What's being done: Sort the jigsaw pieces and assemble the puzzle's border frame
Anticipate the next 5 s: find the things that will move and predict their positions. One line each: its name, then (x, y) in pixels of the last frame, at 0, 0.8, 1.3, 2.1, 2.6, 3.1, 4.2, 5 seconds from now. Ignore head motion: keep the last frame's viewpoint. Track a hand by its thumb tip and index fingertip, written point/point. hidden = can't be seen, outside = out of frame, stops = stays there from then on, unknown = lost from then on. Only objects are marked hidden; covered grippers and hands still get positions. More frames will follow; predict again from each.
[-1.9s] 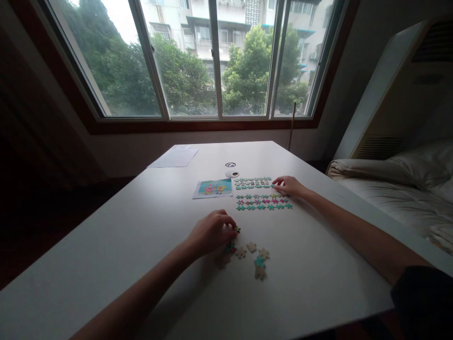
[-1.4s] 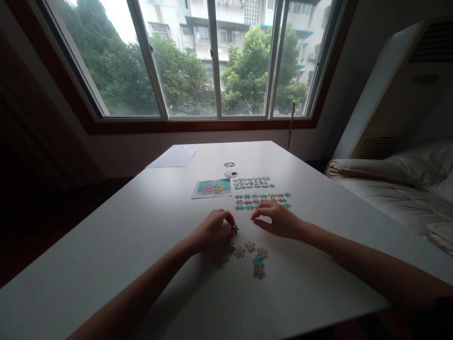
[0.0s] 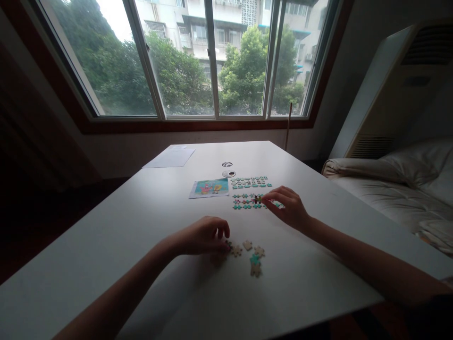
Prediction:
multicolored jigsaw piece: (256, 200) (269, 187) (290, 196) (291, 192) stops
multicolored jigsaw piece: (228, 245) (226, 236) (227, 236) (229, 235) (245, 226) (248, 226) (266, 190) (287, 199)
green jigsaw piece: hidden hidden hidden hidden (232, 235) hidden (227, 231) (220, 230)
left hand: (227, 247)/(227, 242) (227, 237)/(229, 237) (225, 235)/(226, 234) (227, 235)/(224, 235) (245, 226)/(243, 227) (248, 226)/(245, 226) (223, 230)/(226, 230) (215, 234)/(218, 230)
right hand: (265, 203)/(263, 202) (277, 188)/(277, 188) (294, 195)/(295, 196) (285, 191)/(284, 191) (253, 229)/(252, 225) (254, 229)/(254, 228) (273, 194)/(273, 192) (289, 200)/(291, 201)

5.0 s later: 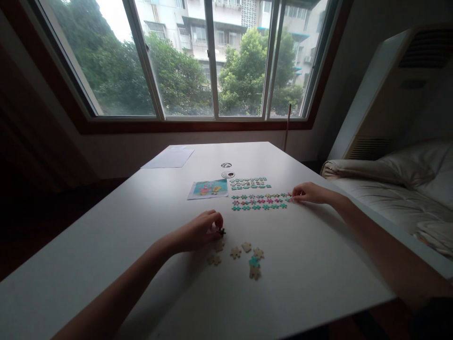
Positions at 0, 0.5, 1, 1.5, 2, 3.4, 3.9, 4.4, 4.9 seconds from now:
green jigsaw piece: (222, 231) (222, 232) (243, 225) (249, 226) (250, 228) (268, 182) (269, 178) (268, 179) (270, 182)
green tan-backed jigsaw piece: (214, 260) (214, 260) (214, 260) (214, 260) (214, 260) hidden (229, 236) (230, 229) (234, 228)
left hand: (217, 236)/(220, 231) (217, 234)/(218, 232) (243, 227)/(238, 225) (248, 228)/(246, 225) (250, 230)/(247, 227) (223, 242)/(227, 237) (224, 231)/(231, 236) (224, 236)/(229, 234) (229, 230)/(232, 232)
right hand: (292, 200)/(294, 201) (290, 201)/(293, 201) (274, 207)/(274, 208) (257, 229)/(256, 228) (258, 229)/(257, 228) (273, 183)/(273, 183) (271, 180)/(271, 180) (272, 180)/(272, 180) (264, 201)/(262, 202)

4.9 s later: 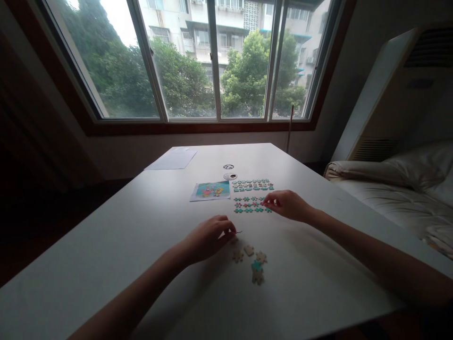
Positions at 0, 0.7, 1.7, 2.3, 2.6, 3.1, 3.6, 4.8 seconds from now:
green tan-backed jigsaw piece: (237, 232) (254, 228) (277, 194) (305, 196) (304, 196) (302, 199) hidden (303, 196)
yellow-green jigsaw piece: hidden (243, 240) (239, 243) (236, 241) (236, 241) (236, 239) (244, 231) (255, 227)
left hand: (232, 234)/(235, 237) (249, 226)/(246, 237) (237, 244)/(241, 246) (232, 242)/(238, 242) (233, 242)/(237, 242) (234, 240)/(236, 242) (242, 228)/(240, 237) (255, 230)/(251, 234)
right hand: (268, 205)/(266, 206) (262, 230)/(259, 229) (285, 197)/(283, 195) (308, 199)/(312, 201) (308, 197)/(304, 195) (304, 199)/(301, 198) (281, 209)/(278, 209) (260, 241)/(261, 228)

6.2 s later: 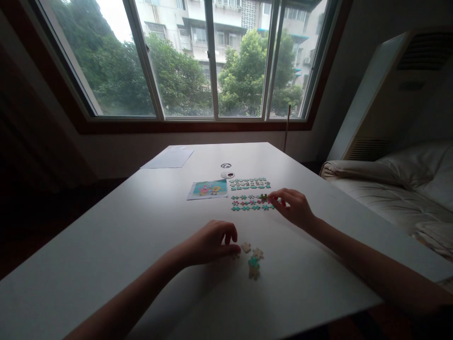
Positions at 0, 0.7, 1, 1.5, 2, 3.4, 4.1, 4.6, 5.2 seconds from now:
yellow-green jigsaw piece: (264, 197) (266, 195) (267, 181) (270, 183) (268, 182) (273, 183) stops
tan-backed jigsaw piece: (235, 254) (237, 250) (230, 250) (226, 249) (225, 244) (247, 217) (267, 189) (288, 197) (296, 202)
tan-backed jigsaw edge piece: (246, 246) (246, 246) (246, 246) (246, 246) (246, 246) (246, 246) (246, 248) (235, 242) (234, 242)
left hand: (240, 251)/(234, 246) (234, 256)/(235, 251) (227, 255)/(230, 250) (223, 255)/(226, 250) (220, 243)/(225, 247) (239, 219)/(237, 226) (237, 251)/(246, 251) (233, 243)/(231, 247) (233, 242)/(230, 244)
right hand: (272, 200)/(270, 200) (273, 198)/(272, 197) (272, 182)/(272, 182) (272, 183)/(273, 183) (269, 181)/(269, 181) (257, 217)/(255, 218) (275, 194)/(273, 193) (293, 198)/(293, 199) (299, 202)/(299, 202)

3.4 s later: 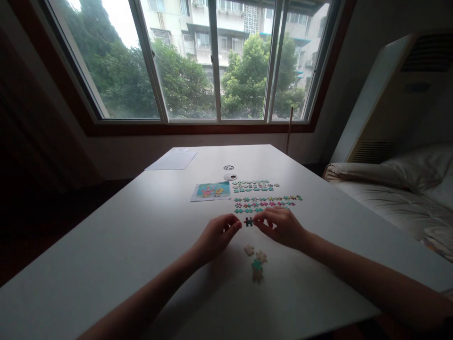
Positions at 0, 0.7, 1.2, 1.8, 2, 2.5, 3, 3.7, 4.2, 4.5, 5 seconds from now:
tan-backed jigsaw piece: (248, 222) (268, 195) (288, 202) (296, 207) stops
tan-backed jigsaw edge piece: (249, 249) (247, 251) (237, 245) (235, 245) (235, 245) (235, 244) (236, 230) (246, 226) (264, 200) (265, 198) (269, 186)
left hand: (240, 224)/(239, 231) (239, 255)/(247, 254) (235, 247)/(233, 250) (235, 246)/(233, 248) (236, 254)/(234, 250) (235, 253)/(232, 245) (234, 227)/(233, 235) (244, 226)/(244, 235) (240, 235)/(241, 239) (242, 247)/(246, 250) (249, 282)/(261, 263)
right hand: (258, 222)/(256, 223) (276, 200)/(274, 198) (294, 203)/(294, 204) (300, 207)/(300, 207) (297, 208)/(297, 208) (292, 202)/(292, 203) (262, 226)/(259, 227) (252, 232)/(252, 225) (269, 206)/(269, 201) (270, 204)/(270, 198) (272, 191)/(273, 186)

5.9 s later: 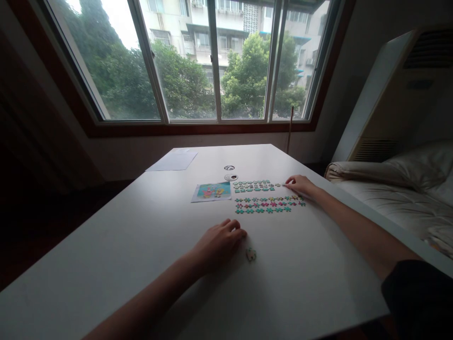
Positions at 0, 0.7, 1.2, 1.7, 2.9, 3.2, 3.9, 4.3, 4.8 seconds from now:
green tan-backed jigsaw piece: hidden hidden (250, 230) (253, 232) (270, 199) (284, 199) (295, 209) (299, 208) (306, 207)
green tan-backed jigsaw piece: (251, 255) (251, 255) (251, 255) (251, 255) hidden hidden (240, 241) (247, 228) (253, 224)
left hand: (239, 239)/(246, 238) (243, 236)/(249, 236) (247, 226)/(250, 223) (249, 227)/(253, 224) (255, 268)/(261, 262) (253, 262)/(259, 261) (237, 238)/(238, 242) (249, 223)/(246, 231) (256, 223)/(252, 231)
right hand: (287, 186)/(287, 185) (275, 210)/(272, 210) (260, 234)/(256, 228) (261, 233)/(259, 233) (278, 202)/(276, 201) (285, 198)/(285, 198) (299, 207)/(299, 207) (269, 218)/(269, 218) (259, 233)/(259, 223)

